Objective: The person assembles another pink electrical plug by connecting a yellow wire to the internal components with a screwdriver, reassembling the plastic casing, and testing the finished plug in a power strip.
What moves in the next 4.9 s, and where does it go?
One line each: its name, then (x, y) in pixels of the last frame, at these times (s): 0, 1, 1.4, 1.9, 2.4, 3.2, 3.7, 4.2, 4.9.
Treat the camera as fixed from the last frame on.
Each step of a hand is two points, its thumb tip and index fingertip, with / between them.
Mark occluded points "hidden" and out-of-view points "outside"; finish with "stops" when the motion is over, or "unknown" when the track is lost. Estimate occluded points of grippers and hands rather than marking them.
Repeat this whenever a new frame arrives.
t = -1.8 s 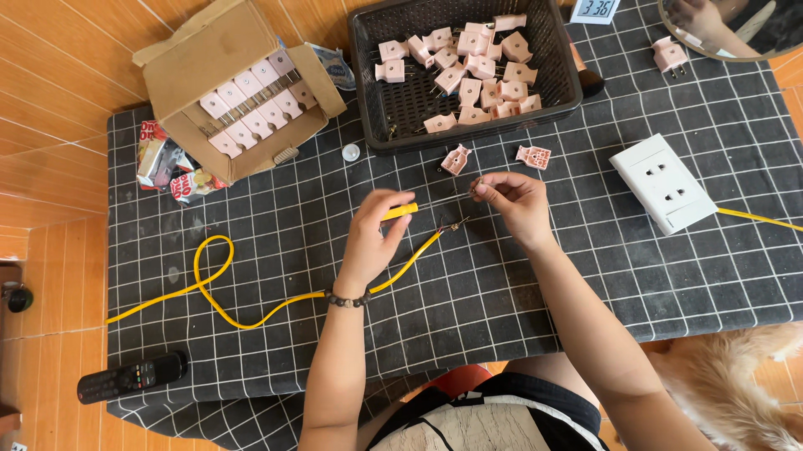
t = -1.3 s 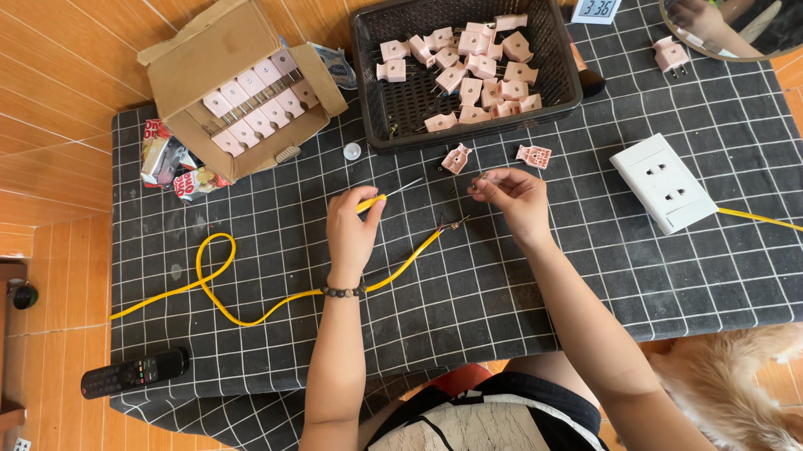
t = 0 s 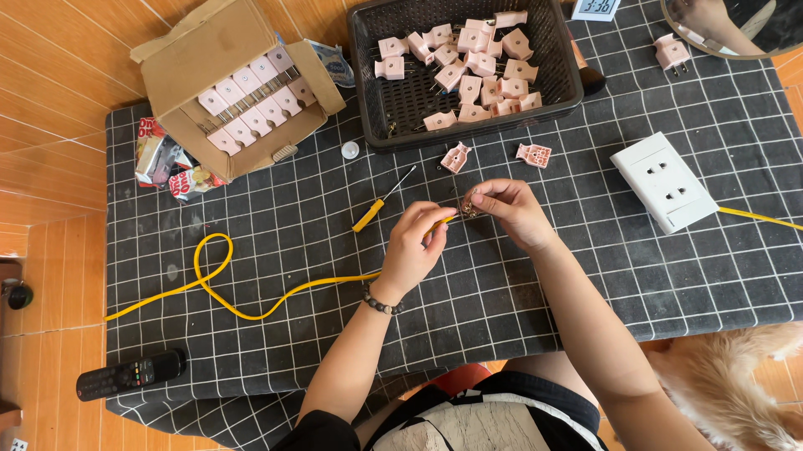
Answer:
yellow-handled screwdriver: (379, 204) (379, 204) (379, 204) (379, 204) (380, 203) (410, 212) stops
metal plug prong: (468, 204) (467, 207) (466, 206) (463, 200) (479, 188) (481, 187) (478, 188) stops
left hand: (442, 225)/(455, 211) (440, 225)/(458, 217) (442, 226)/(460, 220) (450, 234)/(462, 217) (376, 215)/(375, 191) (401, 210)/(405, 210) (399, 209)/(403, 212) (398, 209)/(406, 216) (410, 217)/(419, 210)
right hand: (471, 195)/(469, 196) (471, 198)/(467, 197) (468, 199)/(464, 194) (463, 197)/(463, 190) (476, 183)/(476, 179) (484, 181)/(483, 178) (479, 186)/(479, 180) stops

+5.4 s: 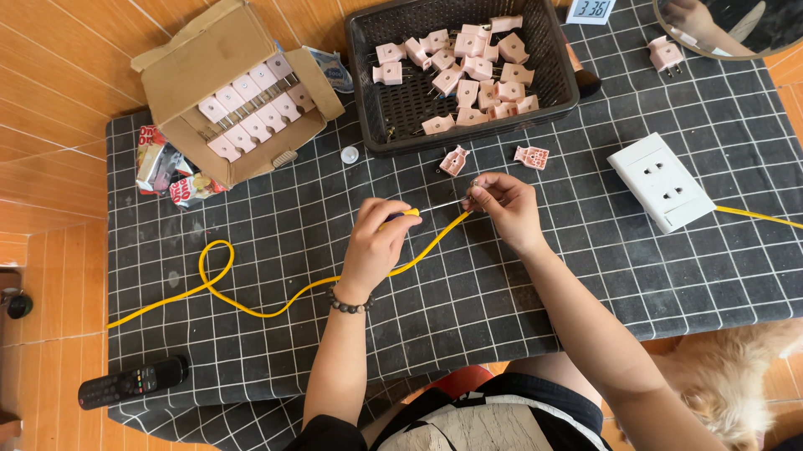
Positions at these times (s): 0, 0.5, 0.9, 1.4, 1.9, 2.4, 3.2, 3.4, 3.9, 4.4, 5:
yellow-handled screwdriver: (412, 213) (395, 211) (388, 212) stops
yellow wire: (286, 307) (283, 309) (290, 307) (289, 310) (289, 312) (291, 311) (291, 310) (291, 310) (291, 314) (290, 323) (289, 323)
metal plug prong: (470, 194) (462, 199) (476, 196) (478, 206) (460, 192) (463, 189) (457, 192) (454, 194) (452, 196) hidden hidden
pink plug casing half with ribbed interior: (532, 157) (532, 157) (532, 157) (504, 158) (483, 189) (481, 186) (470, 189) (468, 191) (463, 197) (438, 229) (435, 230)
left hand: (407, 220)/(420, 219) (397, 209)/(397, 204) (456, 239)/(459, 223) (459, 239)/(465, 228) (454, 232)/(461, 222) (456, 230)/(462, 217) (451, 227)/(459, 212) (450, 226)/(454, 213) (449, 226)/(438, 224) (444, 227)/(454, 210) (432, 218)/(435, 209)
right hand: (473, 188)/(473, 183) (461, 194)/(463, 188) (524, 161)/(545, 147) (495, 173)/(512, 145) (490, 179)/(477, 169) (475, 187)/(468, 178) (461, 208)/(455, 173) (456, 206)/(450, 175) (454, 204)/(446, 186) (432, 237)/(427, 236) (423, 243)/(414, 239)

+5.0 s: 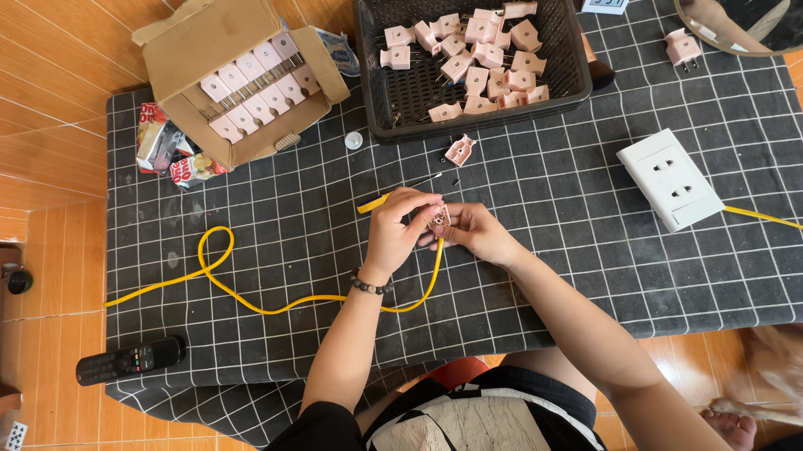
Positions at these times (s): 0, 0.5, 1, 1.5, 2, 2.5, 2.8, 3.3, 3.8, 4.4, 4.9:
left hand: (437, 206)/(440, 197) (440, 211)/(443, 208) (438, 213)/(438, 208) (439, 212)/(439, 208) (442, 216)/(441, 204) (441, 214)/(442, 199) (441, 211)/(442, 197) (432, 216)/(437, 201) (428, 217)/(435, 222) (429, 215)/(437, 214) (445, 213)/(449, 196)
right hand: (427, 231)/(417, 227) (428, 233)/(419, 231) (431, 236)/(421, 234) (430, 240)/(423, 241) (432, 233)/(428, 238) (433, 231)/(432, 238) (434, 222)/(435, 235) (440, 213)/(435, 229) (431, 235)/(434, 253) (433, 234)/(427, 246) (423, 228)/(424, 238)

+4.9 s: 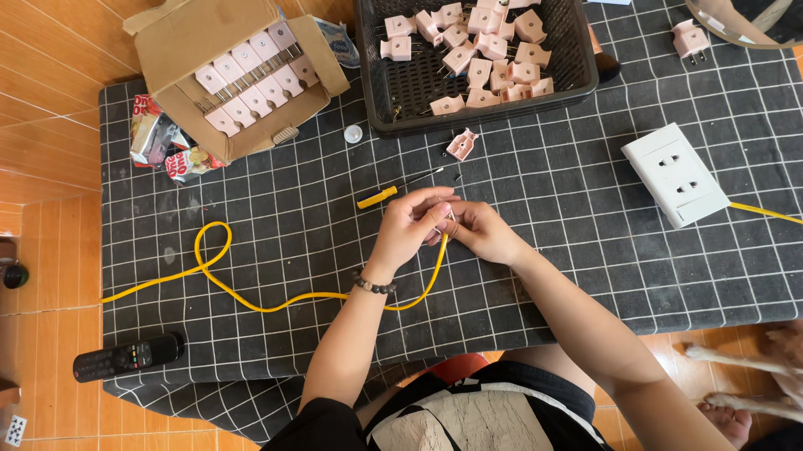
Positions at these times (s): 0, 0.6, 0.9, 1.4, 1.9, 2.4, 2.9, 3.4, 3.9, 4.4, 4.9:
yellow wire: (286, 303) (289, 301) (290, 299) (290, 297) (301, 287) (298, 292) (293, 295) (292, 297) (292, 297) (294, 294) (299, 293)
pink plug casing half with ribbed interior: (444, 218) (460, 191) (461, 188) (469, 179) (493, 167) (474, 178) (466, 189) (467, 190) (470, 185) (490, 166) (495, 164)
pink plug casing cover half: (462, 144) (462, 144) (462, 144) (462, 144) (471, 140) (454, 169) (464, 184) (463, 188) (468, 182) (489, 165) (495, 163)
left hand: (449, 207)/(453, 190) (458, 205)/(465, 213) (458, 206)/(466, 220) (444, 189)/(445, 214) (472, 147)/(467, 138) (446, 178)/(448, 169) (465, 200)/(469, 190) (449, 200)/(460, 194) (448, 200)/(467, 194) (445, 183)/(443, 152) (453, 185)/(463, 169)
right hand: (427, 223)/(427, 232) (453, 192)/(447, 205) (453, 184)/(449, 201) (467, 176)/(454, 179) (492, 164)/(473, 166) (470, 176)/(455, 179) (459, 186)/(447, 193) (465, 200)/(446, 188) (459, 186)/(448, 189) (481, 169)/(470, 160) (490, 165)/(485, 168)

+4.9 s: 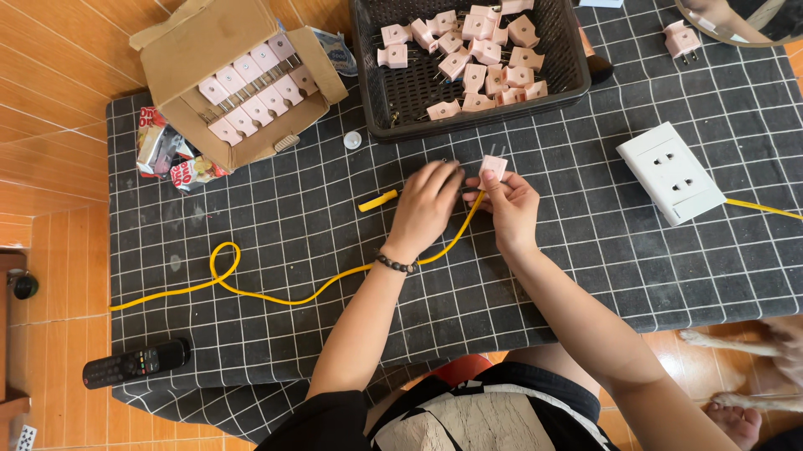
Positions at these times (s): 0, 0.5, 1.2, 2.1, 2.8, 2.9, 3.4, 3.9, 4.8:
yellow-handled screwdriver: (391, 195) (391, 195) (391, 195) (391, 195) (391, 195) (391, 195) (392, 198) (409, 230) (423, 229)
pink plug casing half with ribbed interior: (493, 169) (481, 171) (480, 171) (475, 174) (463, 176) (463, 179) (470, 173) stops
pink plug casing cover half: (493, 168) (481, 170) (480, 170) (476, 173) (463, 176) stops
left hand: (452, 190)/(462, 174) (445, 194)/(455, 185) (452, 186)/(450, 179) (447, 162)/(447, 155) (451, 177)/(459, 172) (447, 171)/(459, 178) (382, 208)/(387, 192) (406, 237)/(405, 223) (422, 239)/(423, 226)
right hand: (488, 170)/(483, 172) (471, 178)/(472, 170) (472, 177)/(471, 171) (470, 182)/(468, 175) (460, 186)/(460, 176) (458, 189)/(460, 175) (466, 184)/(465, 179) (467, 183)/(472, 183) (462, 188)/(471, 187)

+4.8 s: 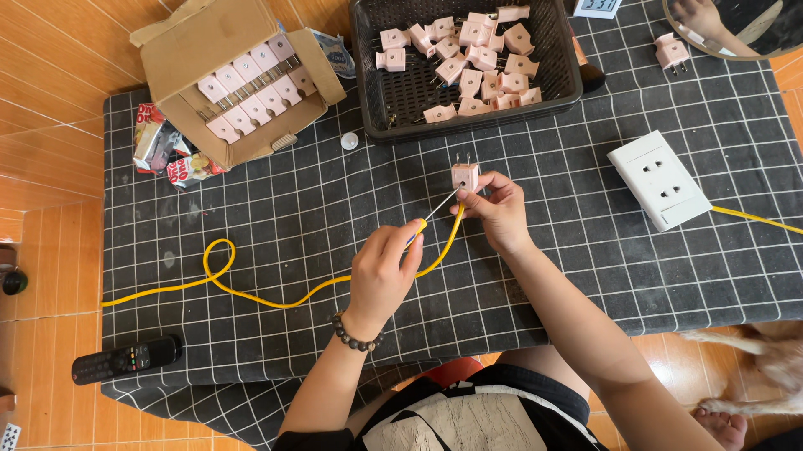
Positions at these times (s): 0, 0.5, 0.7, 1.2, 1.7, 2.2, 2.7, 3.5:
yellow-handled screwdriver: (420, 225) (414, 222) (416, 220) (414, 196) (420, 206) stops
left hand: (418, 238)/(419, 225) (409, 227)/(405, 209) (412, 222)/(404, 198) (415, 194)/(406, 171) (408, 200)/(404, 182) (412, 205)/(408, 183) (413, 206)/(416, 191) (410, 206)/(415, 182)
right hand: (458, 190)/(467, 189) (455, 194)/(472, 193) (455, 194)/(472, 192) (467, 188)/(482, 186) stops

